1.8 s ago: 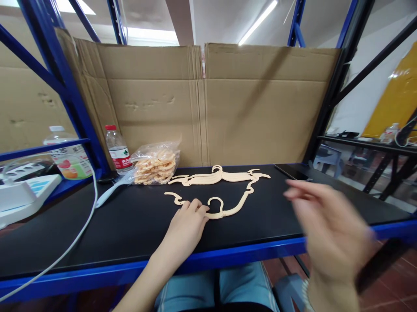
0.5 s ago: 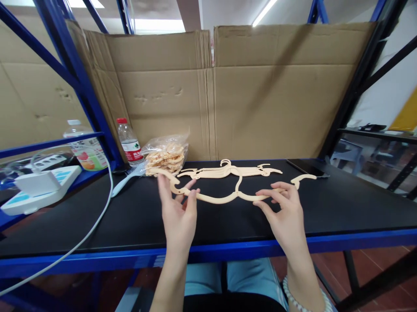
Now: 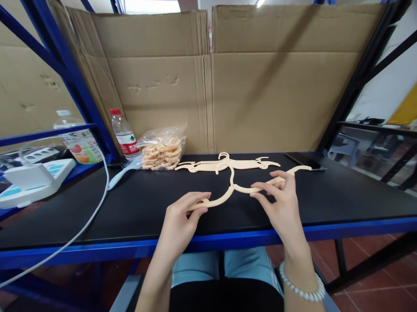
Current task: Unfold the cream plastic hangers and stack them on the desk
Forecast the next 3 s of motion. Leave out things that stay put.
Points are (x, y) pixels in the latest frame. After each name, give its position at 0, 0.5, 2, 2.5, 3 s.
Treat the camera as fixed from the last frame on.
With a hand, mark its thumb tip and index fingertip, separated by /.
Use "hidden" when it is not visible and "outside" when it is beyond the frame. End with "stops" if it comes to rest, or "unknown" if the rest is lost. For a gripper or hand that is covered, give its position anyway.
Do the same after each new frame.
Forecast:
cream plastic folding hanger: (233, 186) (238, 188) (231, 202) (228, 198) (231, 179)
left hand: (205, 205)/(212, 196) (208, 204)/(207, 194) (221, 189)/(215, 182) (215, 186)/(214, 178) (223, 167)/(219, 165)
right hand: (255, 189)/(253, 188) (285, 180)/(320, 181) (237, 190)/(230, 177) (232, 188)/(228, 175) (234, 167)/(228, 163)

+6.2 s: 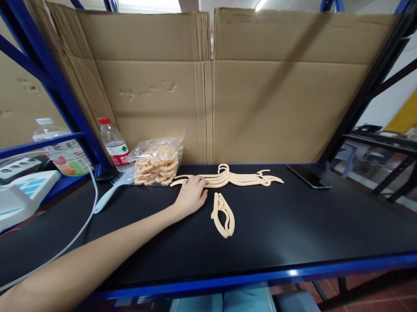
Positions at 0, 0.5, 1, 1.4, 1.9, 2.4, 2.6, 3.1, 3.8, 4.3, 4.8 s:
cream plastic folding hanger: (227, 180) (229, 180) (223, 152) (229, 174) (228, 181) (229, 178) (229, 180) (233, 207) (230, 204) (231, 213) (244, 210)
left hand: (205, 190)/(208, 185) (208, 185)/(207, 184) (201, 169)/(201, 169) (202, 188)/(207, 184) (189, 179)/(196, 173) (202, 187)/(200, 177) (200, 181)/(196, 175) (218, 191)/(215, 184) (218, 191)/(215, 189) (223, 195)/(225, 197) (226, 237)/(235, 218)

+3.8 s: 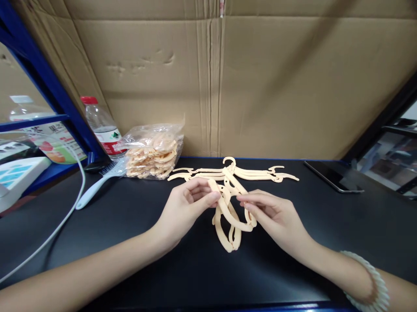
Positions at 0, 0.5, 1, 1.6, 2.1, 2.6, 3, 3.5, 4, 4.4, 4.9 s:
cream plastic folding hanger: (226, 232) (226, 232) (230, 222) (227, 208) (220, 201) stops
cream plastic folding hanger: (237, 210) (237, 222) (254, 216) (244, 206) stops
cream plastic folding hanger: (233, 173) (233, 173) (233, 173) (233, 173) (233, 173) (235, 172) (235, 172) (238, 153) (232, 163) (224, 171) (227, 168)
left hand: (222, 194)/(218, 190) (229, 199)/(230, 200) (230, 255)/(243, 230) (226, 260)/(236, 218) (211, 209)/(219, 194) (197, 185)/(201, 178) (199, 184)/(201, 179) (198, 181)/(192, 160) (199, 181)/(181, 150) (194, 179)/(185, 169) (208, 192)/(210, 178)
right hand: (247, 206)/(237, 200) (243, 218)/(228, 199) (250, 201)/(242, 196) (234, 234)/(233, 194) (259, 182)/(255, 167) (269, 183)/(262, 177) (265, 179)/(261, 181) (272, 173)/(267, 173) (266, 182)/(260, 182) (263, 186)/(257, 186) (268, 179)/(262, 179)

